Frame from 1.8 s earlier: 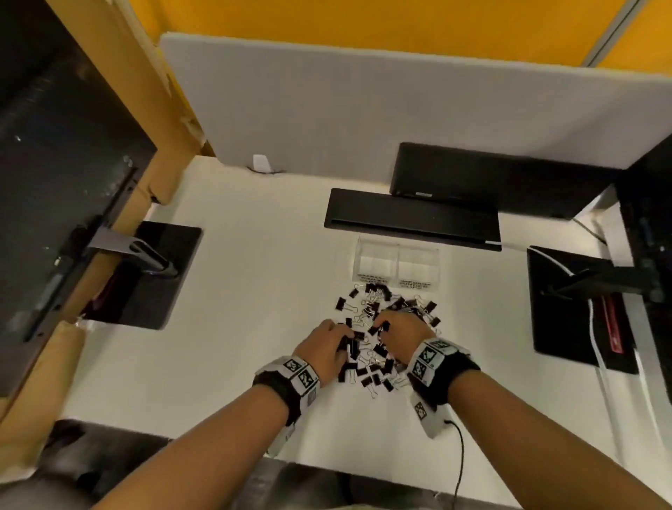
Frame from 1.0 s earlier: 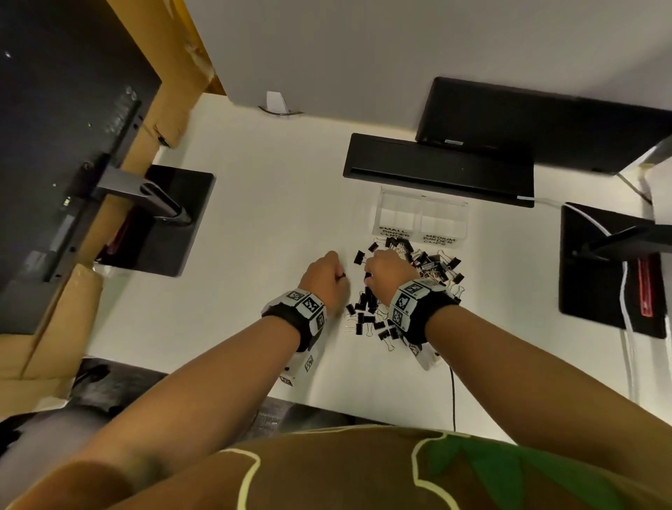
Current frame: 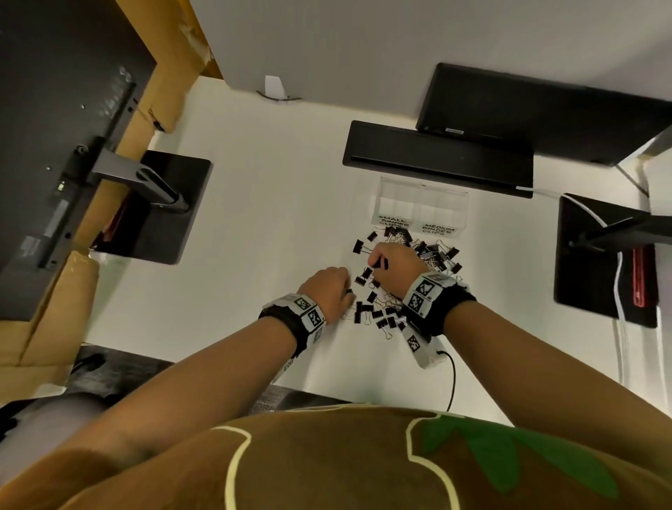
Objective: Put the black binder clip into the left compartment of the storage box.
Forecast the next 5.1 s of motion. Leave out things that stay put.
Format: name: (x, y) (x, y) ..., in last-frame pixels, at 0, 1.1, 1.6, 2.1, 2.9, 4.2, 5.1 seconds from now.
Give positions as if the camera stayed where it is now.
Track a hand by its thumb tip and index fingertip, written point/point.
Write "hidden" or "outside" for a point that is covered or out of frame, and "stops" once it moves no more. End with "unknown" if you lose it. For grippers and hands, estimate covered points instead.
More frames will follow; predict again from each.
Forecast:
black binder clip: (382, 263) (400, 201) (404, 206) (407, 212) (407, 212) (407, 212) hidden
black binder clip: (349, 291) (373, 233) (381, 221) (389, 209) (389, 209) (389, 209) hidden
black binder clip: hidden hidden hidden hidden (343, 270) (358, 287) (405, 207)
left hand: (354, 291)/(346, 285) (370, 227)/(369, 227) (403, 198)/(405, 194) (367, 261)/(371, 263) (349, 267)/(354, 259) (358, 286)/(352, 282) (395, 194)/(402, 196)
right hand: (379, 267)/(371, 263) (410, 192)/(402, 193) (400, 285)/(388, 286) (389, 286)/(380, 278) (390, 267)/(383, 264) (408, 231)/(408, 240) (407, 304)/(400, 306)

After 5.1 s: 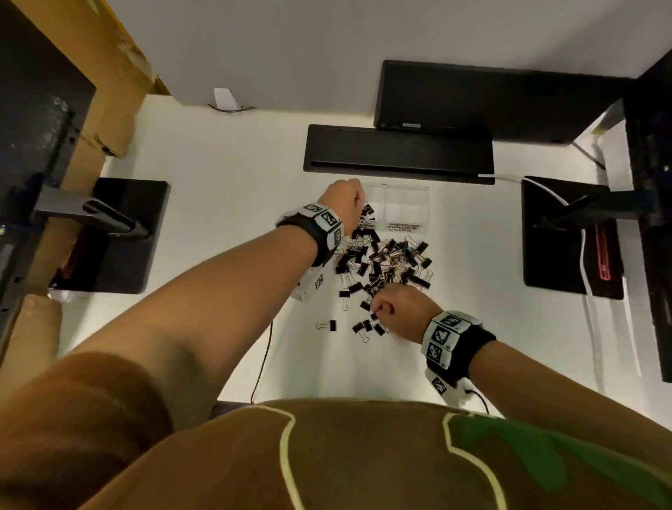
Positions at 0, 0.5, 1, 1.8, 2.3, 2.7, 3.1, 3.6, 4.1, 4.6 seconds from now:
black binder clip: hidden hidden hidden hidden (404, 276) (399, 232) (370, 200) hidden hidden hidden
black binder clip: hidden hidden hidden hidden hidden hidden hidden (350, 300) (332, 294) (332, 303)
left hand: (355, 197)/(362, 198) (360, 248)/(366, 238) (338, 325)/(340, 311) (352, 325)/(353, 313) (360, 268)/(357, 265) (358, 192)/(366, 193) (353, 248)/(360, 248) (352, 304)/(350, 290) (336, 300)/(332, 292) (313, 289)/(330, 295)
right hand: (379, 306)/(373, 309) (378, 297)/(372, 292) (405, 327)/(400, 324) (376, 320)/(369, 309) (409, 269)/(399, 270) (408, 225)/(394, 231) (378, 191)/(372, 197) (370, 278)/(368, 280) (383, 305)/(373, 288) (361, 300)/(361, 294)

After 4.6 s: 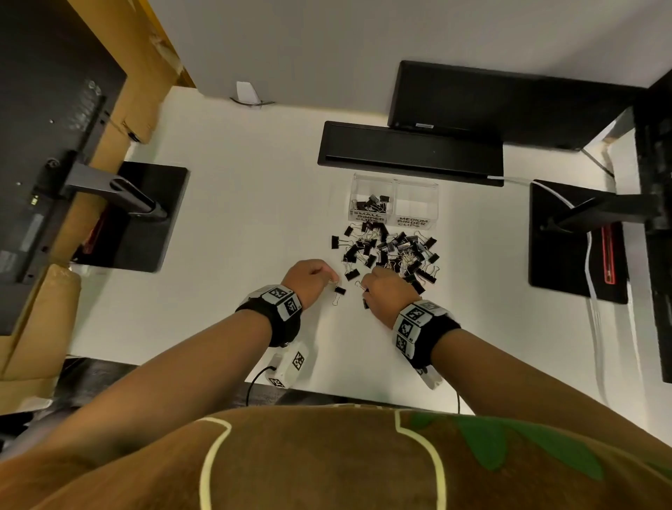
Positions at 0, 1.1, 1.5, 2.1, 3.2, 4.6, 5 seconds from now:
black binder clip: hidden hidden hidden hidden (360, 298) (382, 287) (364, 288)
left hand: (322, 276)/(338, 282) (337, 278)/(327, 282) (337, 256)/(331, 268) (370, 188)/(373, 186) (364, 298)/(367, 292) (380, 290)/(386, 281) (369, 290)/(366, 285)
right hand: (368, 290)/(368, 285) (379, 283)/(370, 275) (368, 294)/(369, 292) (408, 218)/(400, 220) (416, 301)/(415, 299) (423, 291)/(421, 285) (426, 296)/(424, 294)

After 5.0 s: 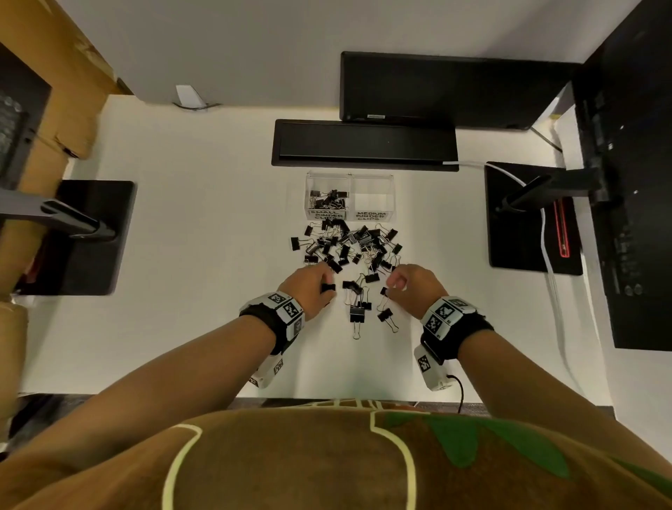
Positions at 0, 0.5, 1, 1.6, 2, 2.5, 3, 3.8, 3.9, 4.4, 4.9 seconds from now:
black binder clip: (328, 287) (336, 267) (342, 265) (329, 228) (320, 202) hidden hidden hidden hidden hidden hidden
black binder clip: hidden hidden (365, 240) (351, 199) hidden hidden hidden hidden hidden hidden hidden
black binder clip: hidden hidden hidden hidden hidden hidden (329, 250) (343, 208) hidden hidden hidden
left hand: (333, 289)/(329, 285) (338, 271)/(335, 259) (349, 264)/(339, 255) (344, 256)/(335, 248) (318, 203)/(316, 212) (327, 188)/(328, 180) (303, 250)/(307, 244) (296, 261)/(304, 256) (293, 264)/(305, 261) (298, 249)/(314, 239) (305, 252)/(308, 247)
right hand: (390, 289)/(389, 287) (353, 263)/(357, 249) (368, 256)/(364, 248) (357, 184)/(344, 188) (352, 200)/(342, 202) (359, 257)/(349, 255) (340, 251)/(326, 241) (348, 204)/(349, 217) (344, 187)/(345, 198) (337, 242)/(332, 237) (332, 242)/(329, 230)

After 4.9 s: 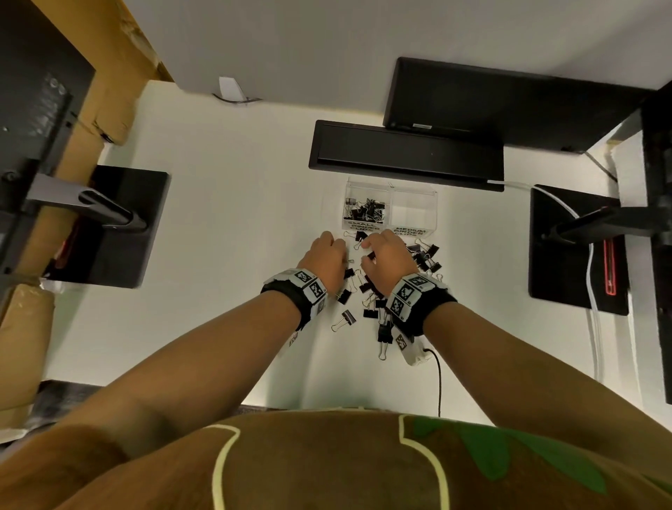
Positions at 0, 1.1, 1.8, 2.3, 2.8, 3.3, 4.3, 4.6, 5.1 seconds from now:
black binder clip: hidden (374, 256) (373, 202) hidden hidden hidden hidden hidden hidden
black binder clip: hidden hidden hidden hidden hidden (342, 279) (354, 265) (366, 223) hidden
black binder clip: hidden hidden hidden hidden hidden hidden (377, 286) (381, 270) (383, 192)
left hand: (337, 263)/(340, 257) (345, 262)/(350, 247) (342, 258)/(350, 254) (359, 191)/(367, 192) (358, 234)/(363, 236) (344, 282)/(349, 270) (360, 268)/(362, 263) (370, 227)/(373, 219) (367, 223)/(372, 217)
right hand: (367, 255)/(364, 242) (375, 254)/(375, 248) (378, 204)/(380, 202) (372, 263)/(367, 252) (373, 257)/(373, 254) (386, 206)/(374, 194) (383, 288)/(369, 275) (378, 273)/(377, 262) (385, 190)/(382, 196)

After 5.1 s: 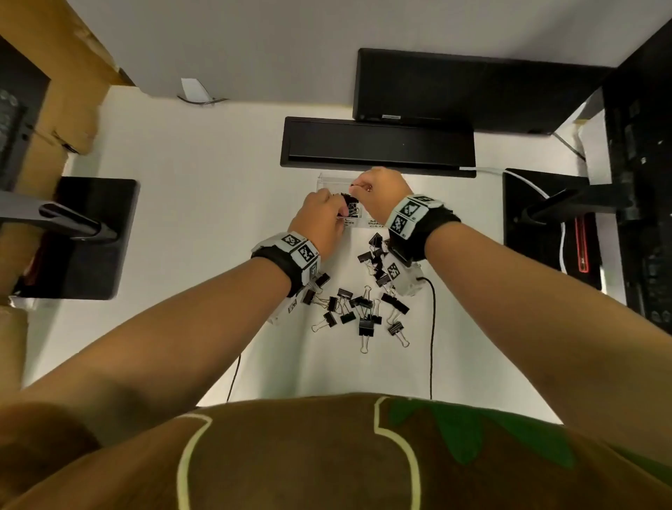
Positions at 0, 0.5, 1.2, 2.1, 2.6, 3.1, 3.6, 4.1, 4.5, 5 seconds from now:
black binder clip: hidden hidden hidden hidden hidden (380, 253) (375, 200) hidden hidden hidden
black binder clip: hidden hidden hidden hidden hidden (357, 265) (345, 260) (325, 223) hidden hidden
left hand: (340, 218)/(344, 211) (372, 261)/(384, 250) (342, 269)/(345, 260) (350, 258)/(356, 246) (369, 273)/(369, 262) (357, 271)/(354, 257) (352, 263)/(342, 250) (333, 221)/(324, 216) (340, 200)/(334, 186) (364, 254)/(378, 243)
right hand: (355, 183)/(353, 190) (390, 221)/(387, 231) (367, 278)/(366, 266) (399, 255)/(405, 255) (385, 249)/(379, 238) (377, 255)/(381, 249) (370, 201)/(366, 194) (379, 202)/(362, 201) (408, 268)/(403, 265) (419, 261)/(411, 251)

